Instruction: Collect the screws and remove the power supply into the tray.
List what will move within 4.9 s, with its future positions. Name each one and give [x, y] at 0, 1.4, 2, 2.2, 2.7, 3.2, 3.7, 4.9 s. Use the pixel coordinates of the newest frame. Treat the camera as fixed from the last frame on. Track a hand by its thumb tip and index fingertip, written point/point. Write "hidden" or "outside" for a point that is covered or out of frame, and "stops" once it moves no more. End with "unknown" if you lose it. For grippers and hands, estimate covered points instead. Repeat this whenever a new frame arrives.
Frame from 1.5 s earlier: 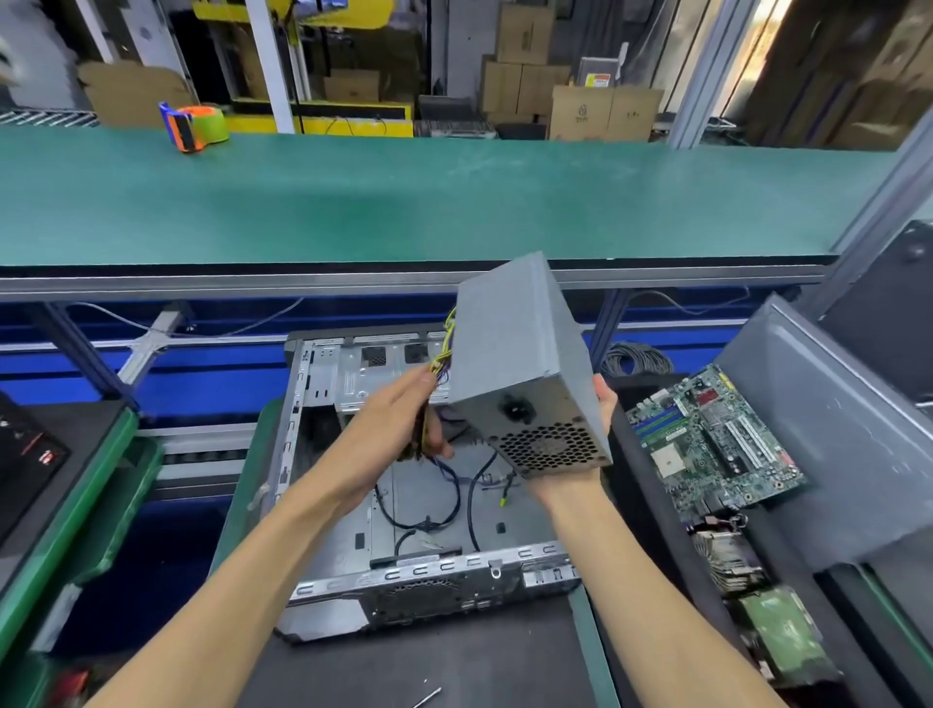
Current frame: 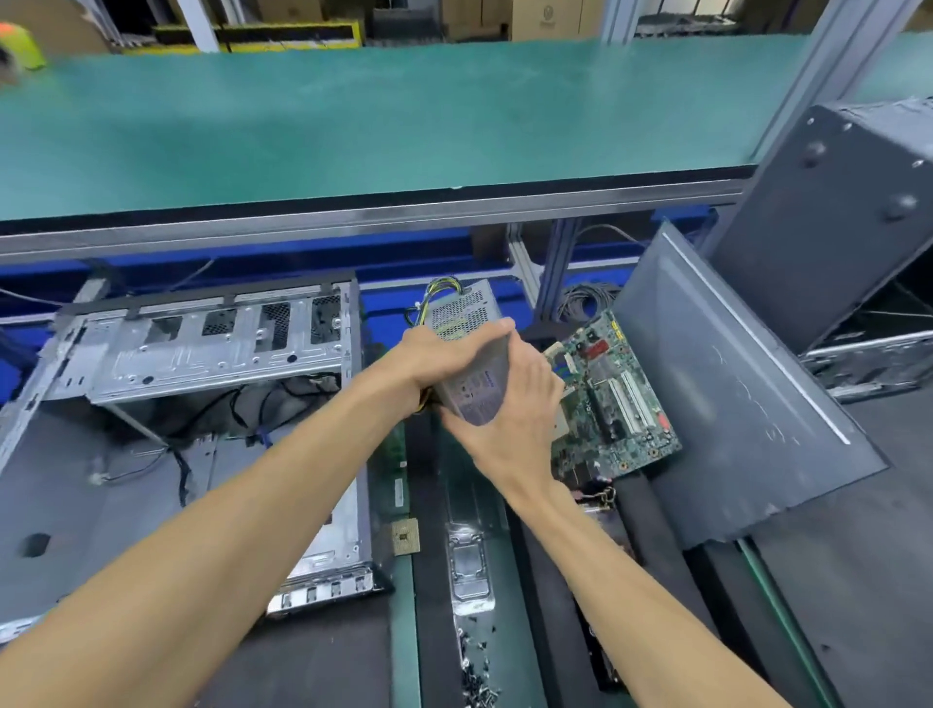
grey power supply unit: [469, 347] [455, 349] [457, 374] [455, 371] [449, 357] [456, 367] [461, 379] [460, 400]
left hand: [515, 320]/[485, 341] [454, 308]/[404, 323] [458, 339]/[393, 336] [459, 341]/[389, 332] [482, 356]/[409, 328] [496, 373]/[422, 343] [469, 378]/[424, 364] [232, 382]/[274, 381]
right hand: [443, 401]/[511, 329] [445, 468]/[438, 477] [506, 417]/[516, 393] [469, 412]/[481, 375] [490, 369]/[479, 371] [494, 373]/[474, 397] [488, 393]/[480, 417] [286, 383]/[274, 379]

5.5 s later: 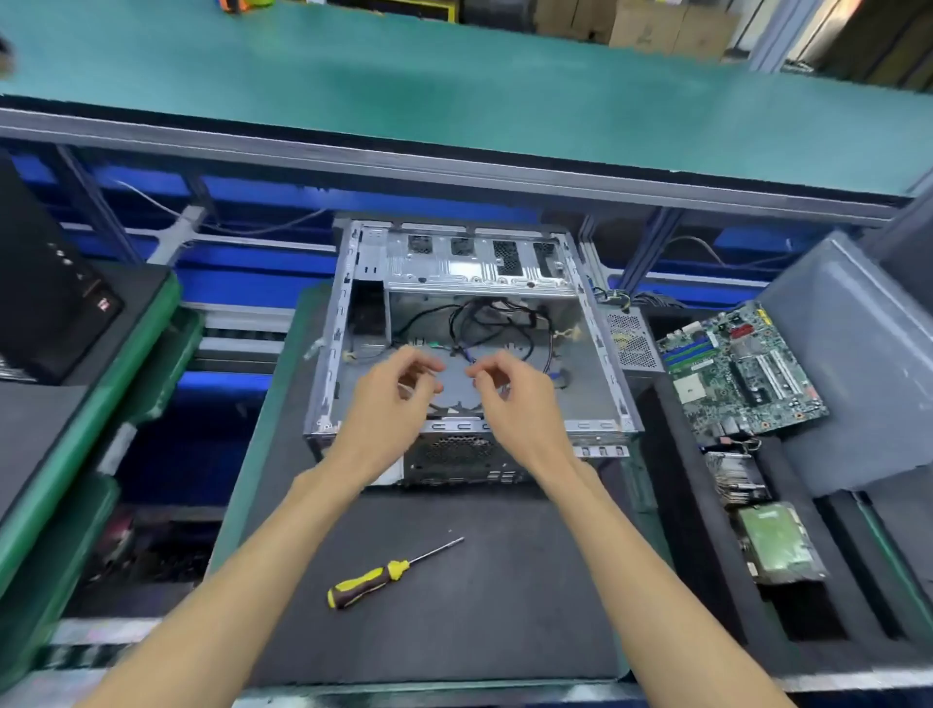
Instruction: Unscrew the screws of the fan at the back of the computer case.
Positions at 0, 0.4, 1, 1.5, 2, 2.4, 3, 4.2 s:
yellow and black screwdriver: [394, 571] [394, 571] [399, 564] [389, 507] [384, 519] [391, 524] [403, 526] [419, 508]
left hand: [429, 380]/[448, 375] [435, 490]/[431, 494] [405, 568]/[397, 550] [387, 509]/[394, 520] [396, 510]/[391, 518] [398, 509]/[398, 512] [406, 509]/[408, 516] [412, 503]/[414, 509]
right hand: [480, 374]/[466, 375] [475, 426]/[462, 414] [475, 423]/[462, 412] [438, 398]/[418, 406] [428, 412]/[413, 415] [425, 410]/[408, 415] [428, 411]/[427, 434] [430, 414]/[408, 403]

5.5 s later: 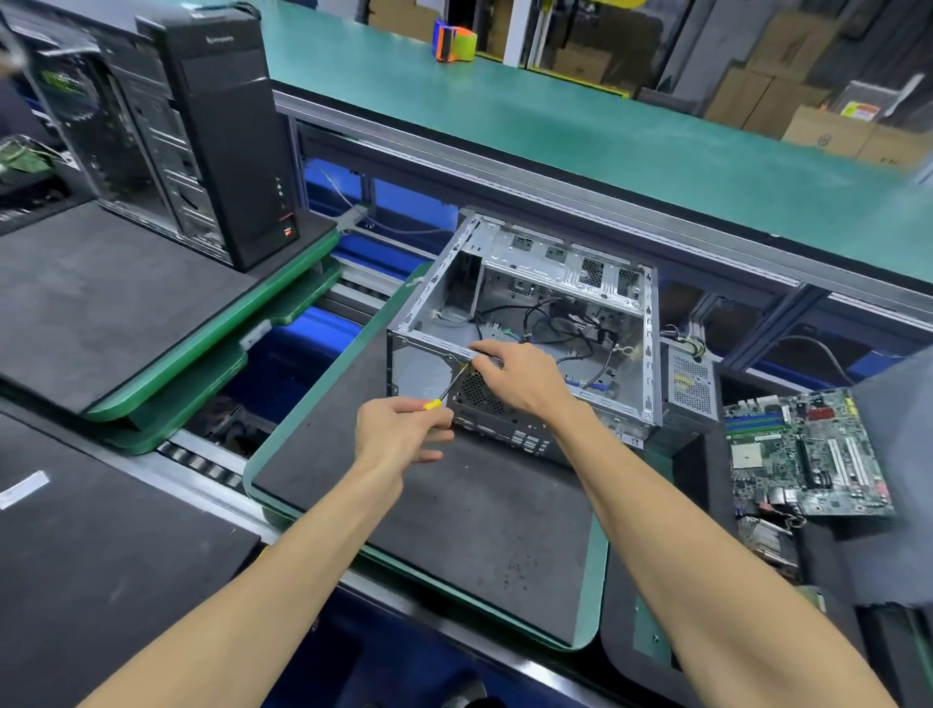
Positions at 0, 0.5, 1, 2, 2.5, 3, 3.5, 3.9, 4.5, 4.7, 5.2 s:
left hand: [450, 415]/[439, 410] [449, 408]/[430, 426] [433, 407]/[451, 438] [437, 407]/[424, 427] [442, 409]/[431, 426] [448, 412]/[445, 432] [434, 408]/[443, 434] [444, 409]/[435, 425] [438, 403]/[449, 429] [446, 403]/[447, 433] [435, 407]/[453, 434]
right hand: [478, 353]/[467, 347] [477, 357]/[476, 347] [481, 369]/[492, 352] [482, 368]/[495, 358] stops

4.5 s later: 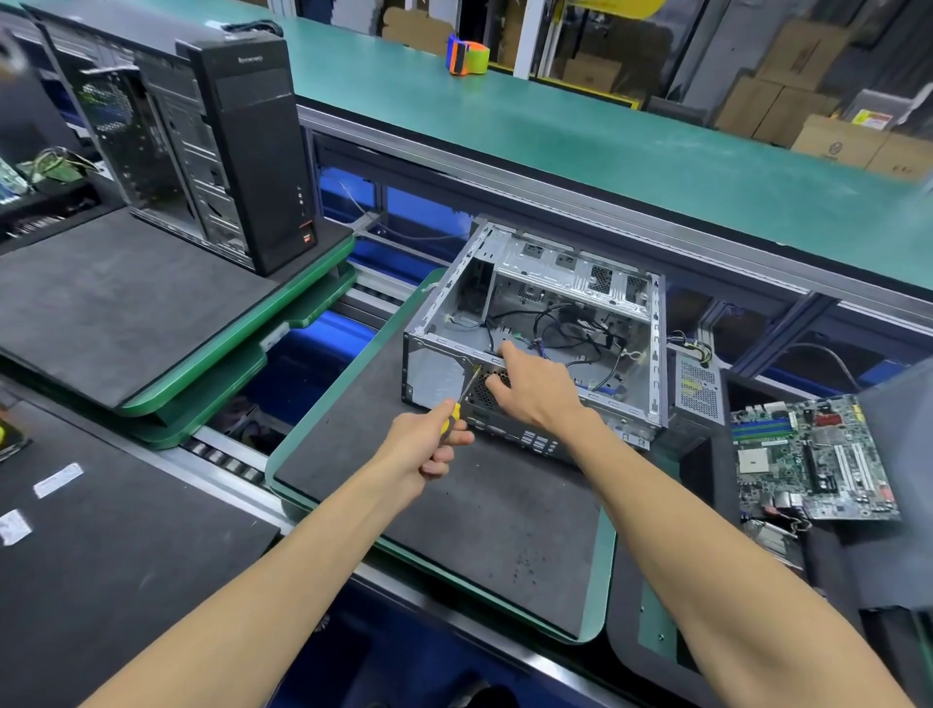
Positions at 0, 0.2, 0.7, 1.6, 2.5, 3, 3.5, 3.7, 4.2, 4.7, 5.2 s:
yellow and black screwdriver: [453, 412] [458, 409] [451, 415] [451, 413] [449, 414] [445, 414] [434, 418] [434, 415] [445, 436] [482, 438] [491, 454]
left hand: [452, 402]/[462, 427] [460, 402]/[461, 430] [450, 406]/[466, 432] [464, 414]/[441, 421] [447, 410]/[459, 432] [462, 421]/[446, 430] [438, 416]/[439, 440] [438, 409]/[441, 431] [445, 434]/[448, 459] [479, 439]/[481, 466] [488, 451]/[489, 479]
right hand: [493, 370]/[506, 362] [493, 370]/[508, 362] [493, 370]/[507, 361] [494, 368]/[508, 361] [483, 379]/[471, 379] [475, 368]/[475, 373] [473, 369]/[475, 373] [472, 366]/[481, 375] [470, 453]/[469, 455] [501, 451]/[507, 470] [521, 343]/[533, 352]

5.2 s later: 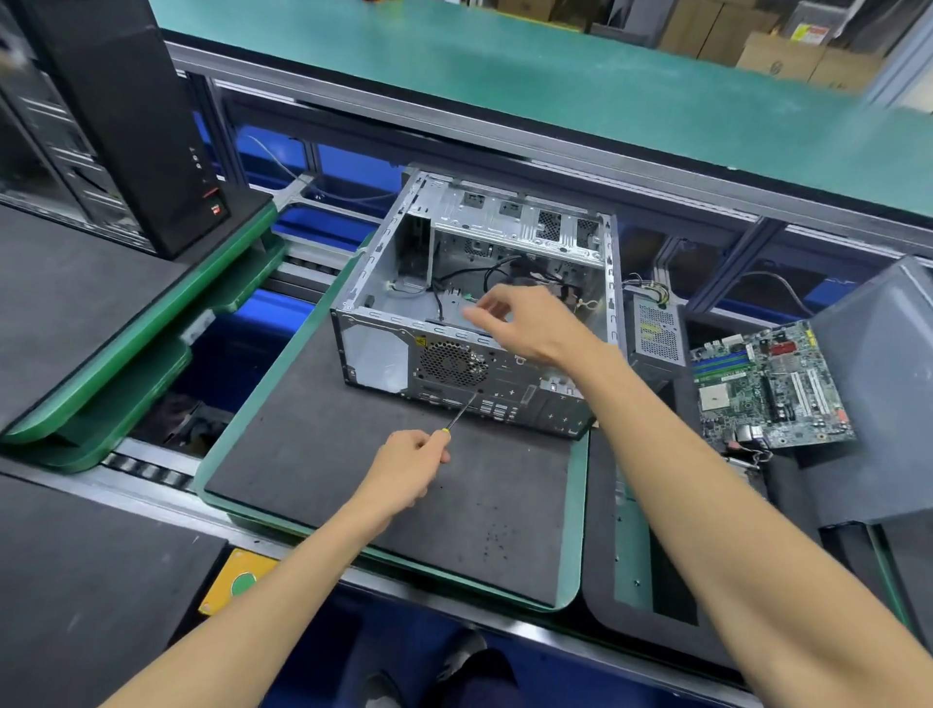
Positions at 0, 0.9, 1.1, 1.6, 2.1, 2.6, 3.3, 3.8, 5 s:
yellow and black screwdriver: [445, 432] [443, 436] [452, 437] [444, 436] [456, 442] [468, 447] [464, 445] stops
left hand: [441, 430]/[446, 460] [445, 435]/[429, 455] [449, 438]/[451, 466] [447, 438]/[430, 454] [469, 447]/[451, 462] [469, 441]/[492, 451] [469, 438]/[466, 454] [455, 443]/[431, 456] [458, 438]/[461, 459]
right hand: [462, 308]/[479, 316] [439, 338]/[500, 346] stops

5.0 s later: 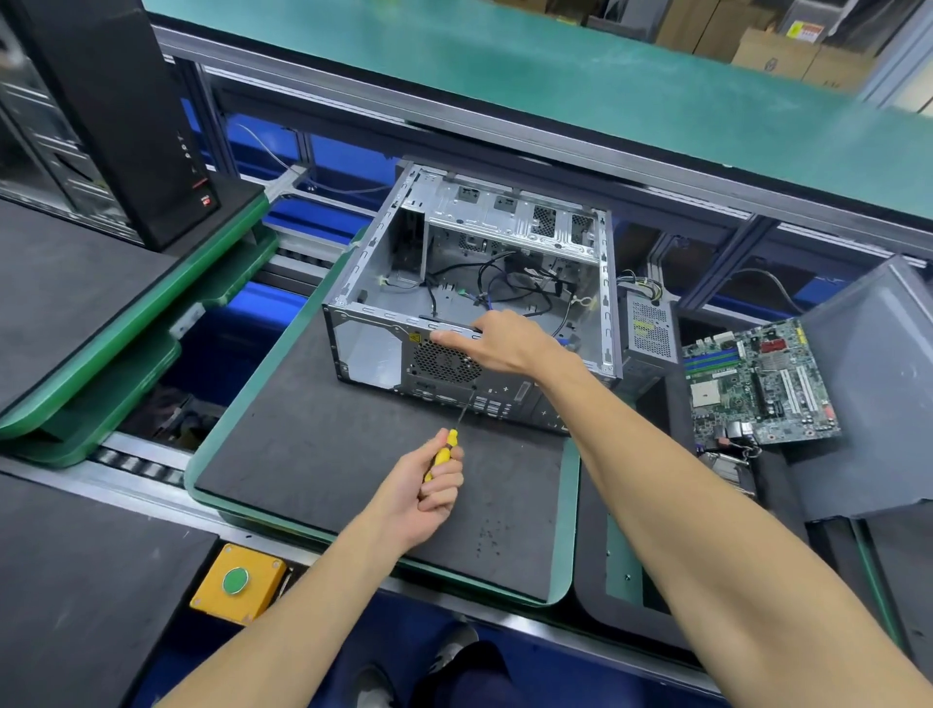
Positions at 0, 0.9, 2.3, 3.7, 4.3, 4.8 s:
left hand: [451, 433]/[454, 455] [454, 427]/[461, 448] [448, 424]/[455, 451] [451, 441]/[431, 457] [463, 439]/[477, 456] [456, 447]/[452, 466]

